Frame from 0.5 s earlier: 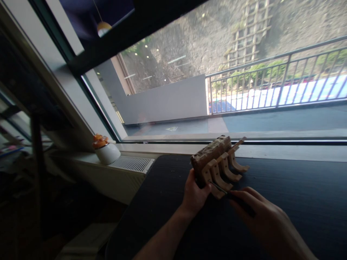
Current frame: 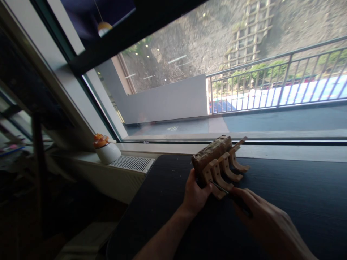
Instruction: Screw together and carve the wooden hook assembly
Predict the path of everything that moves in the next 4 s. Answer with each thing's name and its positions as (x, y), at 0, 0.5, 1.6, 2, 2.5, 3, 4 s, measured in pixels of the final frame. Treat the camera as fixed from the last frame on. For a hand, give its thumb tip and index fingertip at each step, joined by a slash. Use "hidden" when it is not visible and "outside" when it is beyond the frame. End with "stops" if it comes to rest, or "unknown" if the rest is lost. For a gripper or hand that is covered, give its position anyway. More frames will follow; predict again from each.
right hand: (239, 201)/(230, 190) (237, 199)/(232, 193) (237, 197)/(232, 193) (242, 201)/(231, 187) (240, 199)/(231, 191) (239, 201)/(232, 190) (235, 204)/(227, 197)

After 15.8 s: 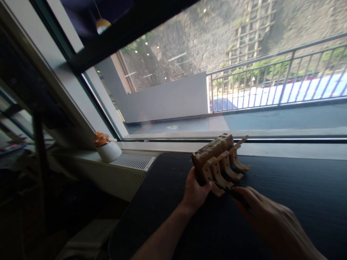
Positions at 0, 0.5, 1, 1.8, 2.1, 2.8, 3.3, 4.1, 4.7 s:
dark-handled screwdriver: (234, 194) (234, 194) (234, 194) (234, 193) (233, 195) (234, 194) (233, 198) (238, 194) (257, 182)
left hand: (210, 182)/(204, 170) (210, 183)/(204, 170) (210, 182)/(204, 170) (210, 182)/(204, 170) (209, 182)/(204, 170) (210, 182)/(203, 170) (209, 182)/(203, 169) (216, 186)/(208, 170) (220, 189)/(213, 172)
right hand: (240, 199)/(233, 194) (241, 200)/(234, 189) (242, 199)/(232, 190) (243, 199)/(234, 193) (240, 199)/(234, 198) (241, 199)/(233, 192) (233, 202)/(229, 200) (240, 194)/(235, 194) (248, 179)/(249, 188)

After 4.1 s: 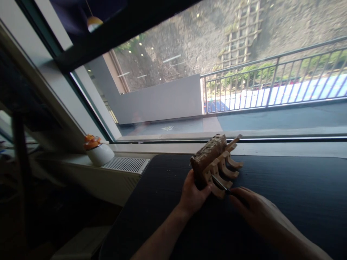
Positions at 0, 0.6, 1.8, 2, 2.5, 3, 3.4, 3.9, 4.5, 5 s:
dark-handled screwdriver: (230, 193) (247, 180) (231, 175) (238, 167) (231, 172) (235, 172) (230, 174) (250, 186) (241, 195) (239, 194)
left hand: (210, 185)/(202, 171) (213, 189)/(206, 173) (214, 188)/(209, 177) (214, 188)/(208, 178) (214, 188)/(208, 178) (214, 188)/(208, 179) (214, 189)/(208, 177) (209, 185)/(203, 172) stops
right hand: (232, 192)/(228, 193) (239, 177)/(240, 186) (226, 169)/(225, 173) (227, 167)/(226, 172) (224, 169)/(225, 176) (227, 169)/(228, 176) (223, 171)/(223, 176) (248, 192)/(239, 179) (240, 197)/(232, 186) (240, 199)/(229, 188)

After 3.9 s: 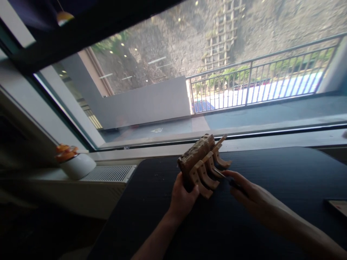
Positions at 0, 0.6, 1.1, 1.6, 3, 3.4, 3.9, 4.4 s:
dark-handled screwdriver: (232, 182) (225, 191) (223, 191) (221, 191) (219, 194) stops
right hand: (230, 188)/(222, 176) (225, 194)/(217, 184) (224, 195)/(214, 186) (225, 195)/(213, 186) (222, 195)/(215, 189) (220, 197)/(213, 190) (224, 194)/(214, 186) (221, 196)/(214, 190)

